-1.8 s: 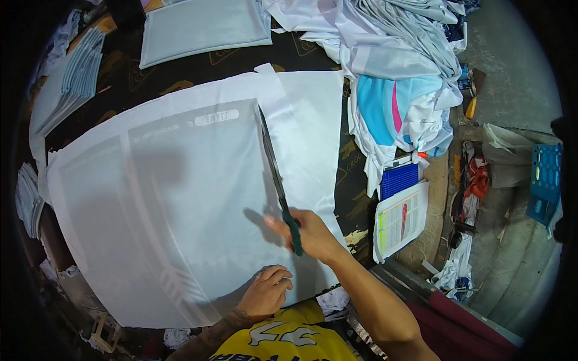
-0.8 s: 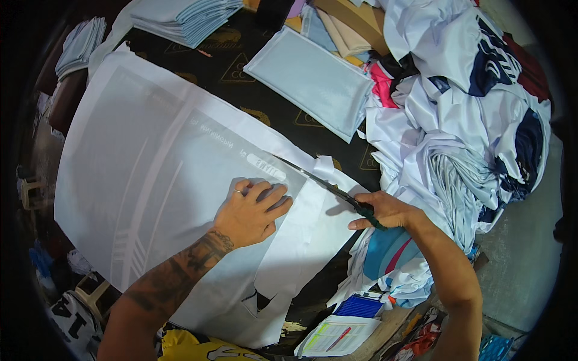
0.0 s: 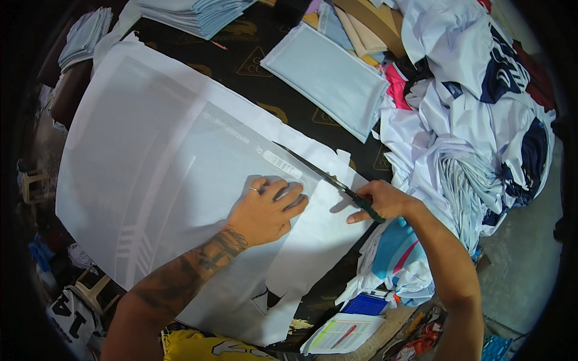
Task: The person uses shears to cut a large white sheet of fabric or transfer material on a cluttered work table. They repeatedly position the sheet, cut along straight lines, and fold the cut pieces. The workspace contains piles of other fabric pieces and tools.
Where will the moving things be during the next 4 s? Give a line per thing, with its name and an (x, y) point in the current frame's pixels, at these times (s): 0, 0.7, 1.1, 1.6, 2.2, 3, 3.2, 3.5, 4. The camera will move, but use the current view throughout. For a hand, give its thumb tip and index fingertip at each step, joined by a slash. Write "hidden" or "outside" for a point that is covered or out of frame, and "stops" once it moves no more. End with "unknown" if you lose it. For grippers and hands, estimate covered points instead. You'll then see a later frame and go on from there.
large green-handled shears: (338, 184) (274, 144) (241, 122) (197, 92) (164, 69) (253, 357) (224, 343) (163, 311) (142, 299)
pale gray printed fabric: (181, 194) (170, 175) (149, 154) (157, 161) (179, 175) (209, 219) (216, 209) (187, 236) (179, 233)
white fabric offcut: hidden hidden hidden hidden hidden (100, 162) (114, 151) (102, 166) (108, 166)
left hand: (286, 219)/(301, 201) (287, 225)/(295, 204) (143, 131)/(144, 115) (189, 258)/(197, 251) (223, 303)/(236, 299) (138, 238)/(105, 227) (116, 255)/(127, 246) (136, 281)/(140, 278) (141, 284)/(144, 283)
right hand: (345, 223)/(369, 211) (280, 183)/(319, 177) (239, 157)/(280, 155) (187, 124)/(232, 117) (153, 94)/(195, 90) outside/(257, 358) outside/(233, 349) (157, 332)/(173, 319) (134, 309)/(152, 318)

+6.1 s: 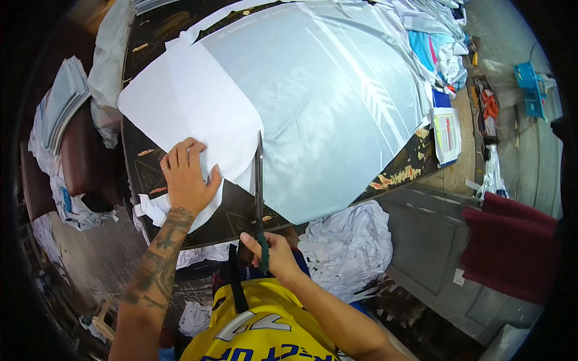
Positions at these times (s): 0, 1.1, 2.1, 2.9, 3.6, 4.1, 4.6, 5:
large green-handled shears: (259, 212) (269, 127) (363, 143) (473, 192) (388, 223) (384, 230) (363, 212) (364, 216)
pale gray printed fabric: (316, 104) (310, 89) (331, 83) (331, 83) (301, 105) (298, 103) (317, 112) (317, 120)
white fabric offcut: (194, 108) (182, 117) outside hidden hidden hidden hidden hidden
left hand: (214, 168)/(202, 147) (217, 181)/(203, 158) outside (406, 168)/(405, 139) (358, 169)/(364, 151) (377, 124)/(383, 109) (338, 203)/(346, 186) (333, 205)/(341, 188)
right hand: (242, 235)/(254, 252) (265, 154)/(291, 166) (360, 171)/(366, 186) (463, 214)/(455, 217) (394, 248)/(389, 242) (389, 257)/(390, 252) (364, 241)/(359, 232) (363, 245)/(365, 244)

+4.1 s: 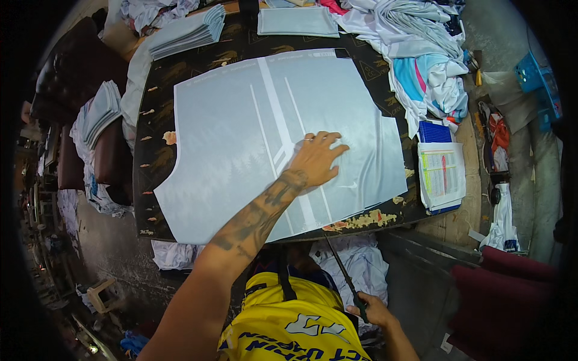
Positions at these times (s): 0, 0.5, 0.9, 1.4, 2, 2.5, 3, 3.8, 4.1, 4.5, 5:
large green-handled shears: (349, 280) (320, 255) (320, 260) (315, 239) (304, 194) (294, 151) (282, 115) (409, 191) (411, 184) stops
pale gray printed fabric: (275, 144) (283, 153) (285, 160) (286, 155) (280, 145) (274, 139) (271, 136) (311, 153) (333, 151) (204, 138) (215, 169)
left hand: (336, 165)/(344, 149) (283, 239)/(291, 224) (280, 241)/(289, 225) (280, 242)/(291, 227) (279, 245)/(290, 232) (279, 242)/(285, 242) (283, 239)/(288, 242) (289, 67)/(287, 59) (382, 50)/(378, 41) unknown
right hand: (345, 308)/(355, 304) (312, 284)/(318, 276) (310, 287)/(321, 289) (304, 266)/(318, 273) (291, 221)/(309, 235) (279, 173)/(296, 195) (270, 132)/(291, 149) (403, 215)/(413, 210) (379, 191)/(399, 175) (323, 201)/(315, 188) (270, 244)/(275, 247)

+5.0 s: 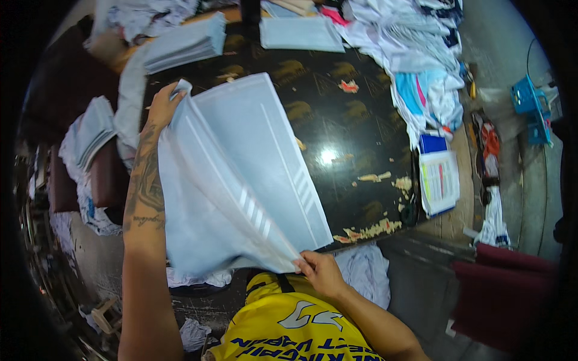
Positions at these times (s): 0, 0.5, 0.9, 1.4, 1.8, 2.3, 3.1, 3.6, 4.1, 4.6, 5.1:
pale gray printed fabric: (226, 190) (255, 177) (253, 183) (262, 200) (255, 187) (260, 188) (335, 172) (329, 174) (173, 22) (182, 41) (182, 41)
left hand: (183, 92)/(178, 83) (276, 112)/(268, 89) (255, 265)/(252, 251) (212, 219)/(211, 210) (209, 182)/(207, 170) (301, 137)/(300, 125) (282, 212)/(281, 205) (294, 196)/(282, 189) (135, 42)/(123, 35) (223, 97)/(207, 87) (267, 119)/(244, 99)
right hand: (296, 261)/(299, 263) (328, 234)/(338, 227) (338, 238)/(342, 221) (291, 177)/(290, 171) (296, 148)/(301, 143) (316, 212)/(319, 220) (374, 220)/(373, 214) (367, 196)/(376, 195) (219, 9)/outside (284, 30)/(292, 31) outside

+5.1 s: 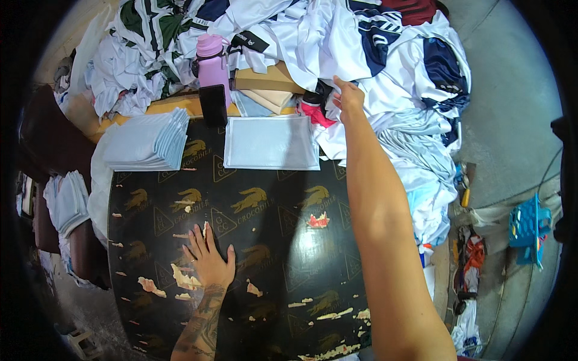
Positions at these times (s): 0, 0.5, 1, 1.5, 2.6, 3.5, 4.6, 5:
large green-handled shears: (375, 323) (375, 323) (375, 323) (375, 323) (375, 323) (375, 323) (382, 352) outside
navy and white printed fabric sheet: (352, 41) (338, 230) hidden hidden hidden (198, 308) (247, 324) (263, 340)
right hand: (334, 79)/(337, 85) (287, 356)/(268, 353) (358, 337)/(352, 324) unknown

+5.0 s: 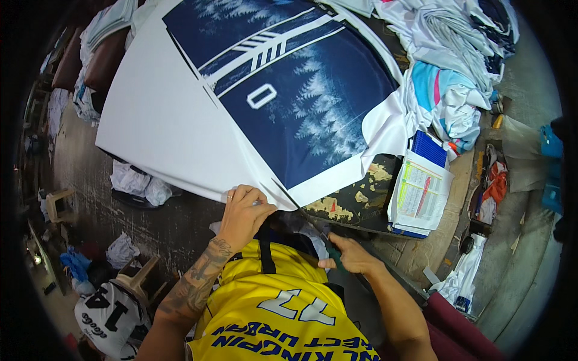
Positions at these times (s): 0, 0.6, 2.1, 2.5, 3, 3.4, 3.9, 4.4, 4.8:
large green-handled shears: (316, 232) (287, 193) (189, 59) (156, 23) (266, 140) (363, 162) (339, 259) (279, 191) (229, 108)
navy and white printed fabric sheet: (253, 90) (248, 97) (248, 84) (185, 49) (229, 64) (248, 72) (237, 86) (233, 85) (228, 79)
left hand: (270, 214)/(272, 211) (274, 216)/(275, 212) (286, 213)/(294, 230) (172, 55)/(152, 48) (219, 20)/(201, 10) (214, 80)/(200, 52) (263, 204)/(261, 197) (262, 209)/(264, 205) (266, 220)/(270, 217)
right hand: (318, 264)/(327, 250) (288, 229)/(308, 229) (173, 68)/(200, 79) (158, 43)/(177, 47) (268, 148)/(262, 163) (353, 188)/(357, 199) (335, 289)/(346, 271) (274, 222)/(292, 228) (223, 127)/(253, 147)

